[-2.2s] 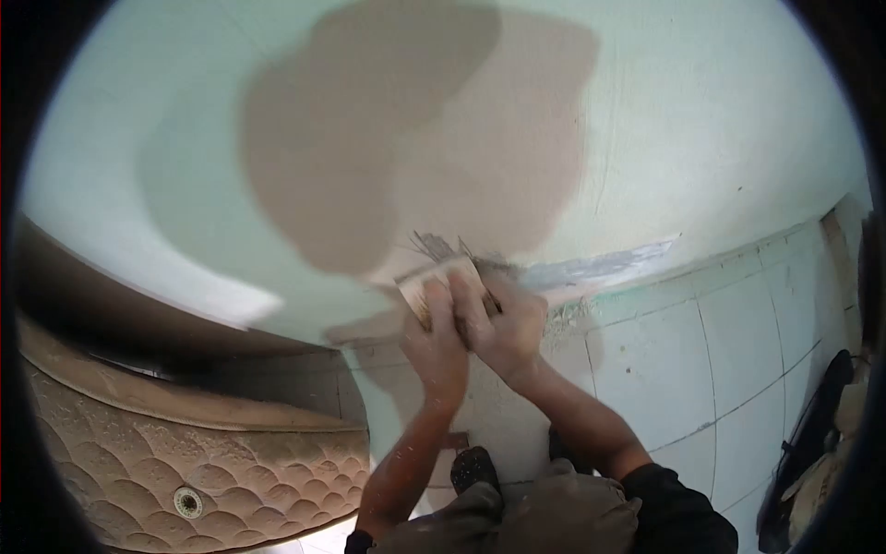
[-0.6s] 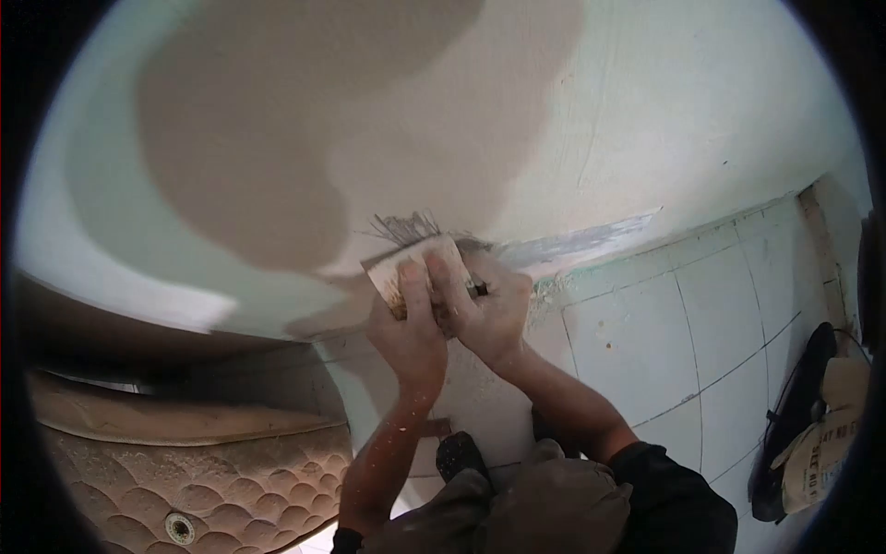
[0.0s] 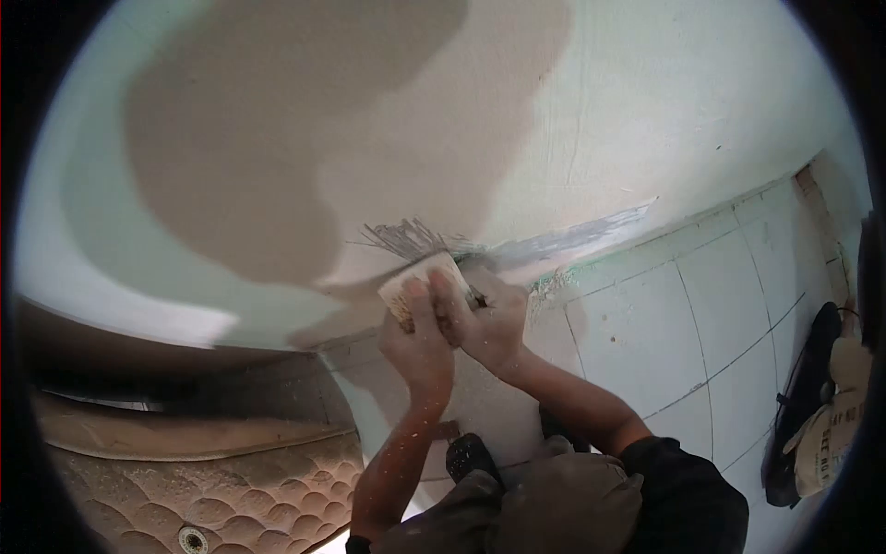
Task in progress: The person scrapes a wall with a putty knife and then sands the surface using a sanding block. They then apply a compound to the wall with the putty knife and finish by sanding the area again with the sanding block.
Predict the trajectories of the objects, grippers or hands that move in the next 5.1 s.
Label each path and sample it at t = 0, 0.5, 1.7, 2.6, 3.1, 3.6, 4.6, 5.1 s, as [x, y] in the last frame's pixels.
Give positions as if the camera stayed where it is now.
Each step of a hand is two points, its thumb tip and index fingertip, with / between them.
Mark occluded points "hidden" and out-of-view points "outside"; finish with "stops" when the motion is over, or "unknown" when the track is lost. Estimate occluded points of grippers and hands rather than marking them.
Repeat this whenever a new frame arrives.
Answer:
rusty wide-blade putty knife: [422, 288] [394, 266] [428, 286] [404, 257] [419, 278] [432, 285] [400, 249] [442, 299]
left hand: [405, 278]/[420, 282] [390, 269]/[409, 276] [413, 276]/[422, 282] [393, 258]/[420, 267] [408, 272]/[430, 276] [412, 269]/[423, 275] [388, 250]/[416, 258] [437, 288]/[444, 295]
right hand: [433, 270]/[442, 271] [418, 256]/[432, 268] [439, 266]/[447, 279] [427, 252]/[436, 258] [435, 261]/[441, 271] [442, 261]/[451, 271] [427, 240]/[436, 254] [453, 283]/[467, 299]

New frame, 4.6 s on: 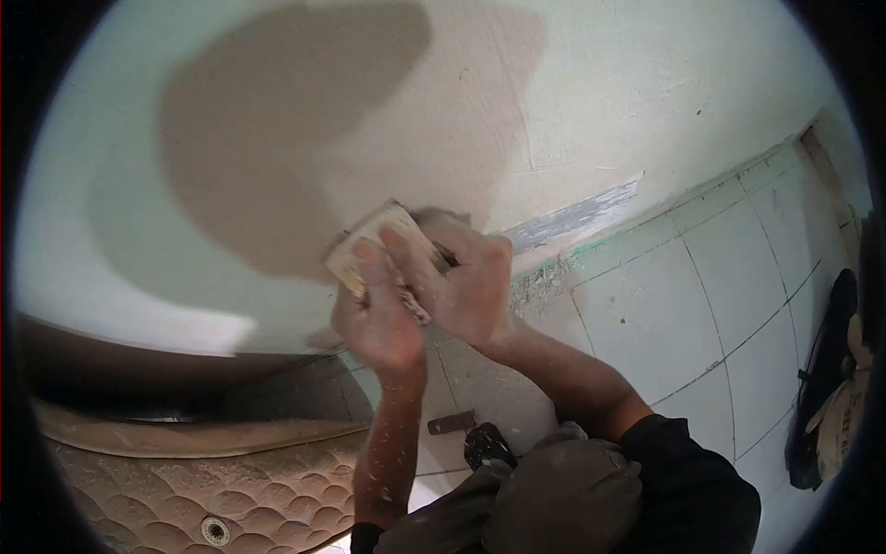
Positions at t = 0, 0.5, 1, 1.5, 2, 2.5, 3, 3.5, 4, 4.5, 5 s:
rusty wide-blade putty knife: [381, 249] [437, 292] [429, 275] [417, 269] [419, 269] [400, 254] [407, 263] [432, 272] [401, 248] [399, 246] [443, 277]
left hand: [367, 251]/[399, 255] [430, 282]/[441, 288] [437, 277]/[436, 277] [424, 272]/[423, 266] [421, 267]/[422, 263] [416, 260]/[418, 252] [421, 270]/[425, 261] [438, 269]/[432, 267] [416, 255]/[418, 249] [414, 257]/[422, 256] [452, 279]/[450, 279]
right hand: [402, 239]/[416, 250] [444, 276]/[462, 291] [438, 258]/[451, 267] [429, 250]/[438, 257] [429, 243]/[442, 258] [421, 232]/[431, 244] [427, 244]/[436, 250] [444, 249]/[454, 264] [427, 229]/[434, 241] [424, 227]/[442, 251] [457, 260]/[468, 276]

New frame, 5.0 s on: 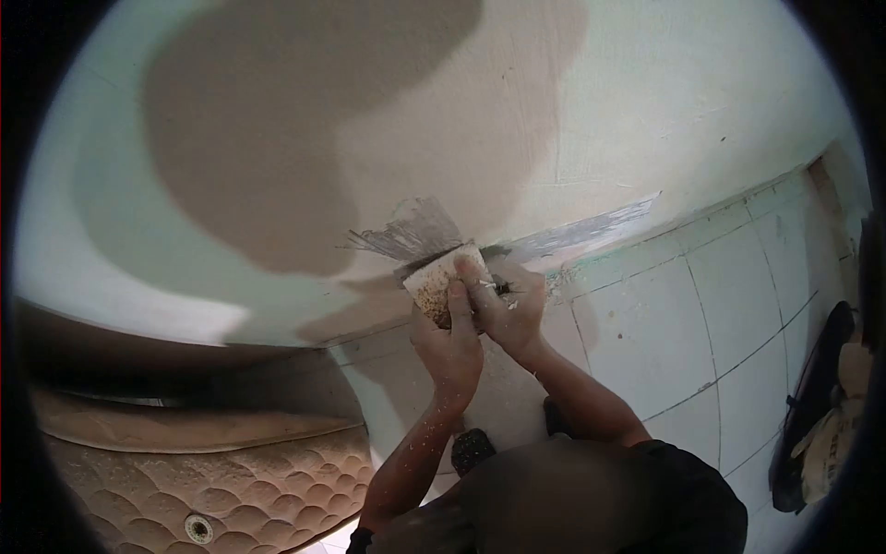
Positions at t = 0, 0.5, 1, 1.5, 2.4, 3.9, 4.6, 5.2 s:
rusty wide-blade putty knife: [447, 283] [450, 283] [433, 263] [438, 251] [431, 254] [520, 366] [540, 362] [492, 368]
left hand: [457, 286]/[454, 285] [455, 281]/[452, 279] [434, 261]/[437, 258] [437, 262]/[439, 258] [434, 261]/[440, 255] [456, 391]/[448, 386] [350, 364]/[354, 373] [441, 442]/[428, 424]
right hand: [465, 268]/[473, 284] [465, 264]/[474, 277] [457, 238]/[466, 257] [449, 232]/[457, 247] [449, 234]/[460, 244] [534, 357]/[533, 348] [556, 373]/[544, 365] [509, 385]/[502, 382]

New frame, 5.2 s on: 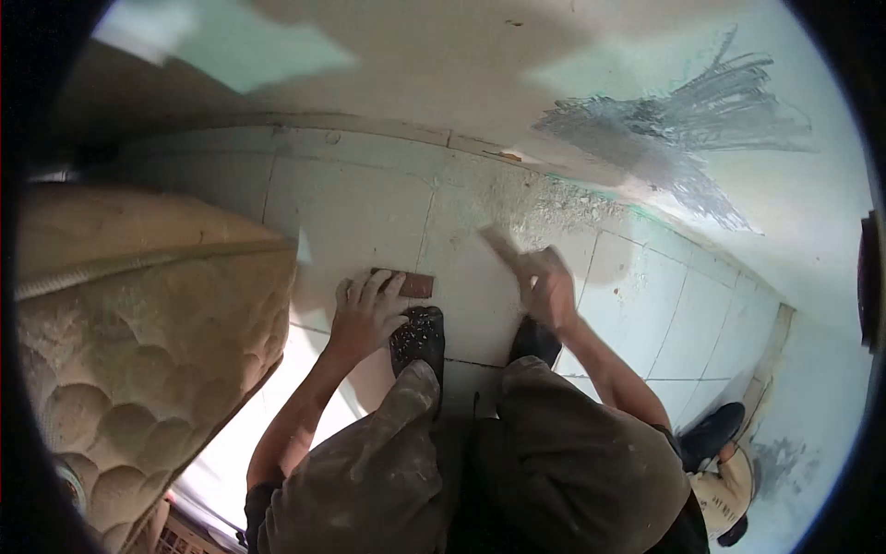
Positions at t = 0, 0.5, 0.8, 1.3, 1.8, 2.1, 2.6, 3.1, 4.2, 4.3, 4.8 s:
rusty wide-blade putty knife: [504, 249] [434, 292] [427, 282] [581, 289] [611, 429] [635, 325] [674, 319] [624, 251] [656, 262] [638, 230] [637, 168]
reddish-brown sanding block: [403, 284] [352, 226] [338, 224] [453, 249] [531, 336] [530, 290] [493, 238] [529, 283] [545, 362] stops
left hand: [398, 310]/[395, 281] [345, 236]/[342, 223] [335, 229]/[332, 225] [453, 256]/[441, 250] [525, 343]/[522, 324] [525, 292]/[515, 280] [489, 238]/[484, 239] [525, 290]/[514, 279] [469, 337]/[461, 319] [498, 315]/[484, 300] [614, 217]/[601, 220]
right hand: [514, 279]/[507, 271] [461, 280]/[459, 276] [445, 297]/[451, 286] [597, 294]/[589, 296] [621, 432]/[620, 426] [649, 328]/[642, 325] [685, 320]/[677, 313] [634, 258]/[629, 254] [661, 266]/[663, 253] [653, 259]/[649, 242] [645, 207]/[632, 187]

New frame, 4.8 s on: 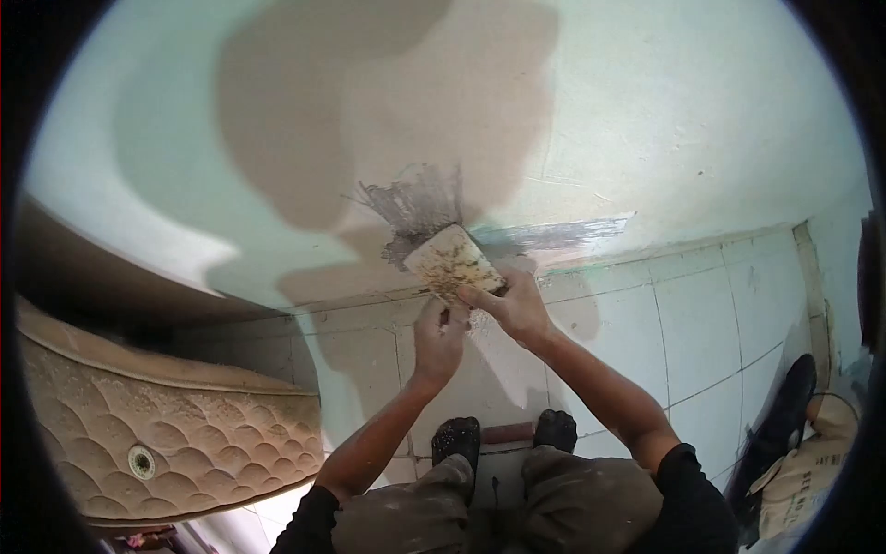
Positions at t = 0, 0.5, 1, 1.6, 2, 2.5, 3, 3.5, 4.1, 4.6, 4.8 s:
rusty wide-blade putty knife: [451, 263] [452, 270] [447, 267] [448, 263] [440, 262] [444, 259] [444, 257] [439, 250] [447, 254] [437, 232] [449, 251]
left hand: [463, 303]/[466, 308] [441, 278]/[442, 283] [441, 263]/[443, 262] [437, 257]/[446, 260] [429, 255]/[438, 259] [430, 251]/[439, 254] [440, 258]/[450, 263] [442, 254]/[449, 256] [441, 249]/[452, 250] [435, 234]/[451, 233] [439, 243]/[451, 247]
right hand: [464, 286]/[465, 275] [470, 267]/[465, 268] [465, 256]/[459, 263] [463, 248]/[463, 257] [462, 244]/[456, 259] [461, 241]/[464, 247] [461, 243]/[468, 250] [459, 237]/[469, 252] [459, 233]/[467, 248] [452, 217]/[463, 237] [454, 229]/[463, 237]

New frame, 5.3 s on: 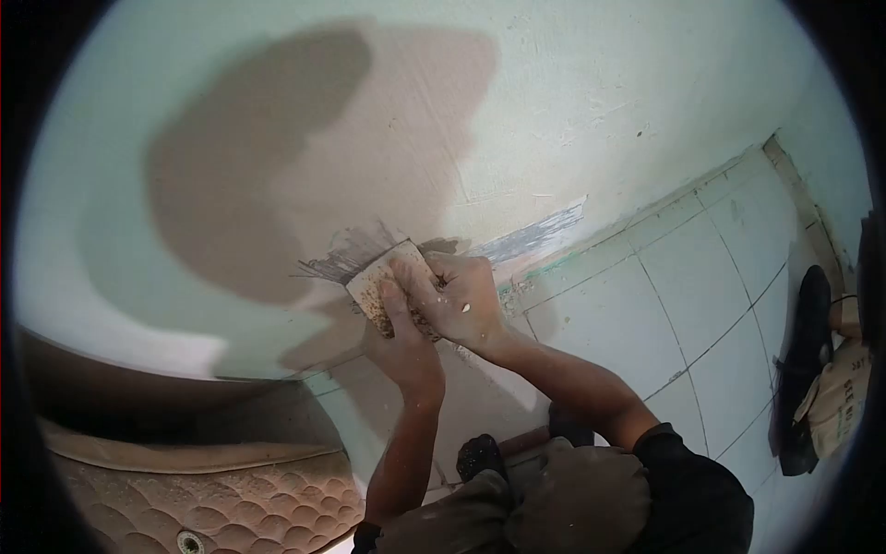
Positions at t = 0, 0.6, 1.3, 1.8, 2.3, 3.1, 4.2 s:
rusty wide-blade putty knife: [393, 284] [408, 294] [385, 273] [387, 275] [369, 258] [476, 352] [460, 370]
left hand: [390, 285]/[409, 282] [395, 287]/[406, 281] [377, 276]/[393, 268] [385, 276]/[399, 270] [368, 270]/[381, 252] [436, 373]/[428, 366] [455, 366]/[448, 381]
right hand: [400, 265]/[416, 279] [406, 267]/[419, 285] [392, 255]/[407, 268] [395, 251]/[414, 265] [381, 245]/[396, 258] [481, 363]/[489, 351] [472, 397]/[470, 354]

